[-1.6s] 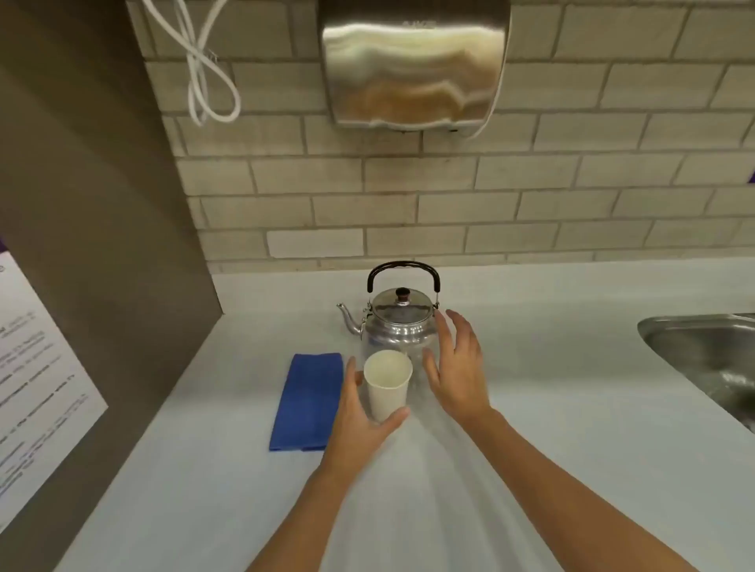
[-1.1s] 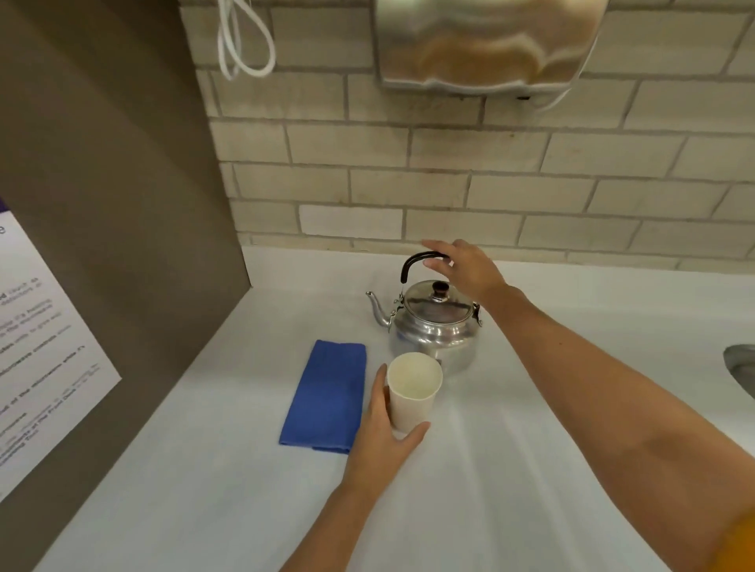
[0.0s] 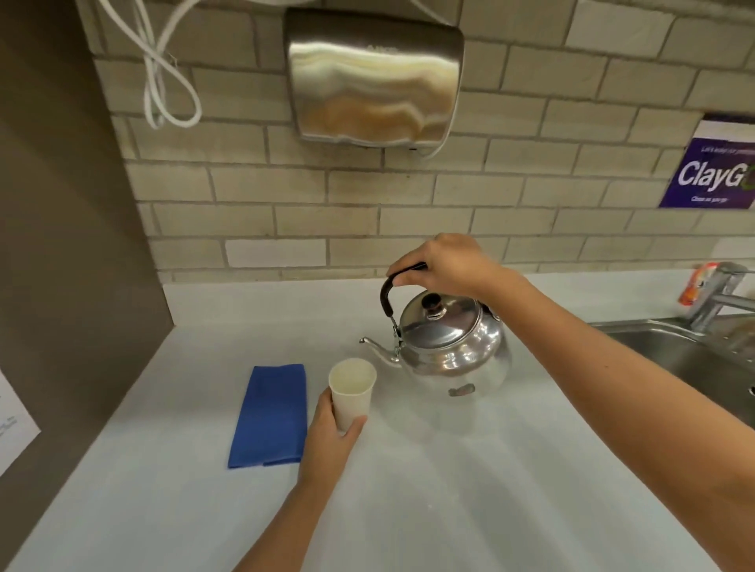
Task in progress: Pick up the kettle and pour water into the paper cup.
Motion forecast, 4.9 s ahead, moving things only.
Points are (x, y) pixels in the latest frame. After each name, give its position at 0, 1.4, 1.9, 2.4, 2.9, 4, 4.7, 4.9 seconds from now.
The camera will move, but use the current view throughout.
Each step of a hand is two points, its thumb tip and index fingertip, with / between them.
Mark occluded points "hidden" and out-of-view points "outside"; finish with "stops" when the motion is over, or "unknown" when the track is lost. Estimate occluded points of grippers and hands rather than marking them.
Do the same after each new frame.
right hand: (392, 276)/(386, 270) (377, 300)/(370, 295) (376, 300)/(369, 293) (374, 300)/(367, 293) (372, 300)/(364, 293) (369, 299)/(361, 292) (368, 300)/(362, 295) (373, 298)/(367, 292)

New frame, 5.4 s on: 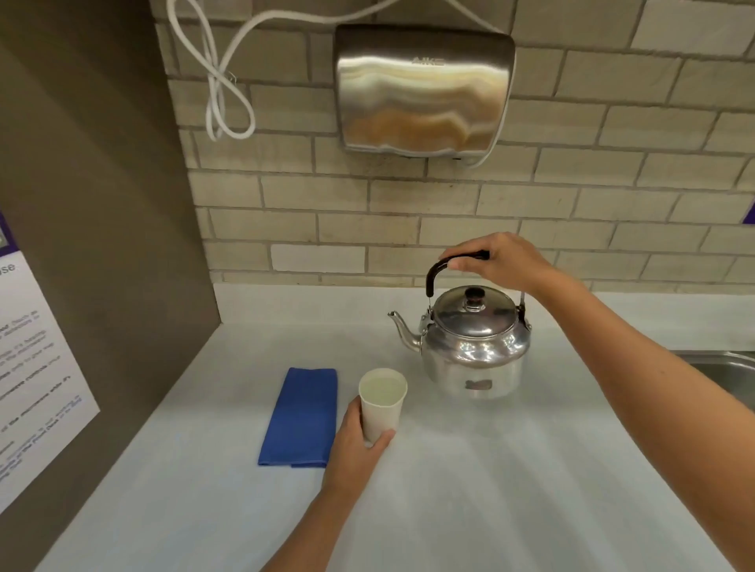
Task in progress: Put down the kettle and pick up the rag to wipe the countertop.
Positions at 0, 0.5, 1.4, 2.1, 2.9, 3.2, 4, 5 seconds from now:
silver kettle with black handle: (474, 339) (407, 336) (399, 344) stops
folded blue rag: (301, 416) (301, 416) (299, 415) (250, 477) (421, 548) (400, 566) (509, 488) (482, 507)
left hand: (395, 429)/(368, 395) (391, 426)/(366, 398) (326, 404)/(330, 372) (268, 454)/(253, 423) (447, 520)/(405, 475) (431, 535)/(392, 486) (533, 463)/(508, 427) (500, 479)/(476, 440)
right hand: (446, 260)/(438, 254) (390, 279)/(386, 277) (440, 416)/(434, 391) (445, 446)/(441, 420) (499, 452)/(489, 429) (547, 441)/(534, 421) (561, 436)/(547, 414) (516, 435)/(519, 409)

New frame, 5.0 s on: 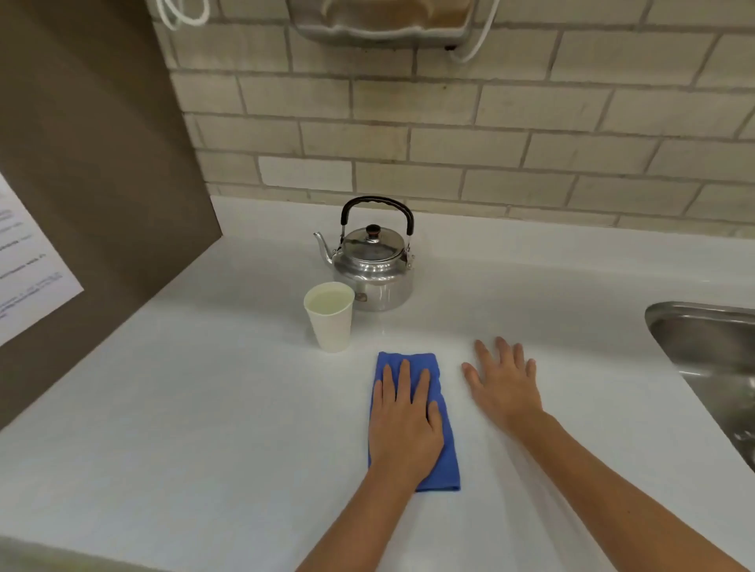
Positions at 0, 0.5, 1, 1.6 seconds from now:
folded blue rag: (413, 420) (277, 406) (219, 333) (261, 328)
left hand: (430, 396)/(418, 360) (292, 379)/(270, 353) (233, 318)/(225, 298) (277, 314)/(278, 289)
right hand: (468, 363)/(482, 340) (391, 360)/(397, 336) (398, 342)/(400, 323) (396, 327)/(398, 316)

